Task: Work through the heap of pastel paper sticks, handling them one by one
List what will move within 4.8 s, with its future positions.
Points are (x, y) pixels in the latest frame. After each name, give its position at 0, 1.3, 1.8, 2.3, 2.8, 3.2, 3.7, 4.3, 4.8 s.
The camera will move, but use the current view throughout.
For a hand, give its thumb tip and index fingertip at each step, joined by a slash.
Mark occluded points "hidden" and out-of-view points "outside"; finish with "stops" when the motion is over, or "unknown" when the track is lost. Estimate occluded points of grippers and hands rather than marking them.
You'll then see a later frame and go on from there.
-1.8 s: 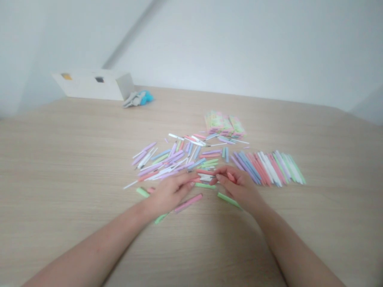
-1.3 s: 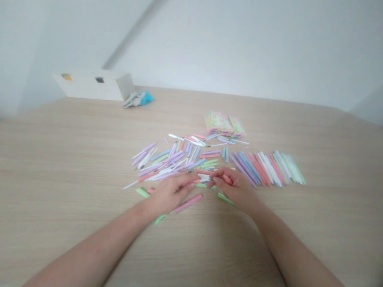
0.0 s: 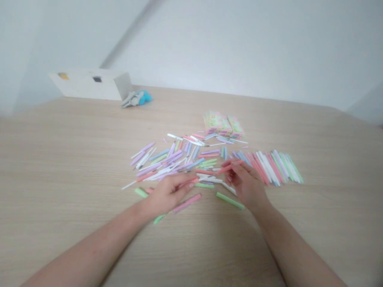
pink pen-like stick: (189, 183) (199, 183) (201, 184) (200, 183) (201, 183) stops
right hand: (231, 163)/(226, 169) (211, 183)/(210, 181) (208, 184)/(208, 184) (209, 181)/(208, 186) (212, 180)/(213, 184) (213, 178)/(215, 190) (212, 177)/(217, 191) (210, 181)/(212, 189) (210, 185)/(208, 183)

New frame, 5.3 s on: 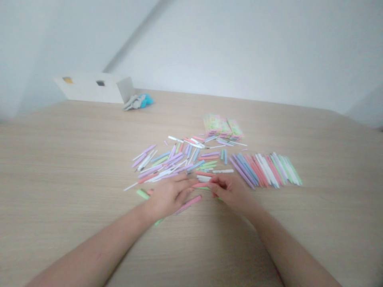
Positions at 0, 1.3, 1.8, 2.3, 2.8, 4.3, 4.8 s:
pink pen-like stick: (204, 185) (201, 179) (228, 161) (239, 167) (238, 171) stops
left hand: (192, 189)/(202, 183) (184, 171)/(185, 167) (181, 171)/(179, 158) (174, 168)/(171, 156) (182, 177)/(188, 176) (186, 184)/(191, 187) (186, 176)/(191, 177)
right hand: (210, 185)/(212, 194) (209, 185)/(206, 188) (231, 167)/(232, 172) (245, 172)/(250, 175) (232, 169)/(230, 169) (214, 176)/(214, 176) (212, 180)/(209, 179)

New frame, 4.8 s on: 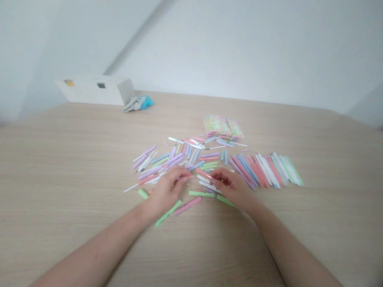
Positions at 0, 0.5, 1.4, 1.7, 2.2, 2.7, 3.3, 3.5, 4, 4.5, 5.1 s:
pink tube-shaped stick: (205, 175) (202, 178) (199, 180) (197, 178) (197, 177) (197, 175) (198, 180) (197, 179) (185, 171) (167, 168) (166, 169)
left hand: (186, 176)/(192, 178) (186, 177)/(193, 176) (187, 176)/(190, 175) (187, 174)/(187, 171) (186, 174)/(185, 170) (187, 173)/(185, 168) (189, 178)/(187, 172) (189, 177)/(189, 170) (182, 166)/(183, 169) (161, 155)/(168, 161) (166, 156)/(171, 163)
right hand: (213, 180)/(209, 179) (212, 184)/(209, 184) (210, 187)/(206, 182) (213, 187)/(207, 185) (218, 185)/(208, 177) (217, 183)/(210, 178) (209, 186)/(204, 186) (208, 185)/(203, 187) (216, 172)/(213, 176) (218, 165)/(215, 164) (196, 159)/(192, 160)

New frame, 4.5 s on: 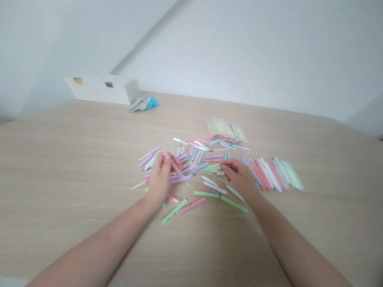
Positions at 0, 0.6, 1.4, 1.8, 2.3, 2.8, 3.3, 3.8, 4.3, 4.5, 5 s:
pink tube-shaped stick: (175, 167) (175, 168) (183, 170) (186, 171) (192, 178) (193, 182) (193, 184) (187, 175) hidden hidden hidden
thin white refill stick: hidden hidden (199, 159) (210, 176) (223, 171) (220, 172) (208, 177) (198, 167) (183, 152) (182, 152) (180, 151)
left hand: (169, 155)/(175, 160) (174, 156)/(178, 163) (177, 159)/(182, 164) (194, 171)/(197, 171) (199, 179)/(203, 178) (201, 184)/(206, 182) (201, 185)/(208, 181) (194, 175)/(200, 171) (182, 160)/(184, 167) stops
right hand: (223, 167)/(219, 166) (200, 160)/(196, 161) (199, 161)/(196, 161) (208, 170)/(207, 160) (217, 176)/(212, 174) (213, 174)/(207, 184) (217, 172)/(214, 170) (218, 168)/(213, 165) (214, 186)/(207, 189) (219, 180)/(209, 179) (224, 175)/(214, 175)

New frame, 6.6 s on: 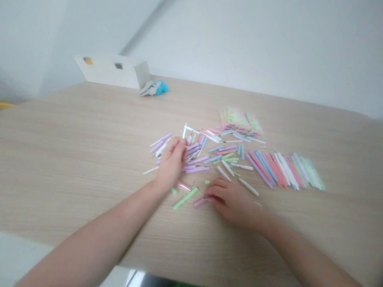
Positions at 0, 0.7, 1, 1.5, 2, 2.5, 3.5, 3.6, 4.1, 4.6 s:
thin white refill stick: (184, 132) (175, 126) (204, 147) (234, 193) (235, 195) stops
left hand: (186, 140)/(188, 147) (177, 135)/(179, 145) (201, 155)/(203, 164) (221, 195)/(222, 198) (222, 198)/(220, 201) stops
right hand: (210, 198)/(204, 200) (204, 167)/(194, 164) (205, 170)/(196, 170) (208, 155)/(195, 154) (213, 156)/(202, 154) (201, 152)/(189, 149) (199, 141)/(190, 143) (205, 140)/(195, 142) (209, 146)/(199, 145) (199, 145)/(196, 147)

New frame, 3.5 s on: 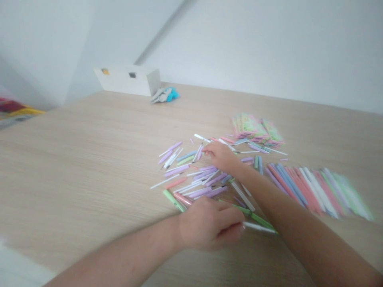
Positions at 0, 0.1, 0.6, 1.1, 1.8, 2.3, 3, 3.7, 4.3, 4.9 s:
thin white refill stick: (259, 227) (259, 227) (259, 228) (259, 228) (246, 208) (232, 190) (233, 193) stops
left hand: (241, 228)/(239, 228) (242, 229)/(239, 229) (241, 230)/(239, 230) (242, 230)/(239, 230) (235, 215)/(233, 214) (223, 196)/(224, 199) (224, 198)/(222, 199) (225, 201)/(229, 196) (226, 202)/(228, 199) (225, 198)/(229, 196)
right hand: (211, 152)/(201, 153) (217, 150)/(206, 152) (221, 157)/(210, 156) (211, 156)/(207, 158) (230, 158)/(230, 155) (258, 191)/(253, 186) (255, 198)/(248, 194) (252, 197)/(240, 192) (247, 197)/(244, 199) (248, 194)/(244, 194)

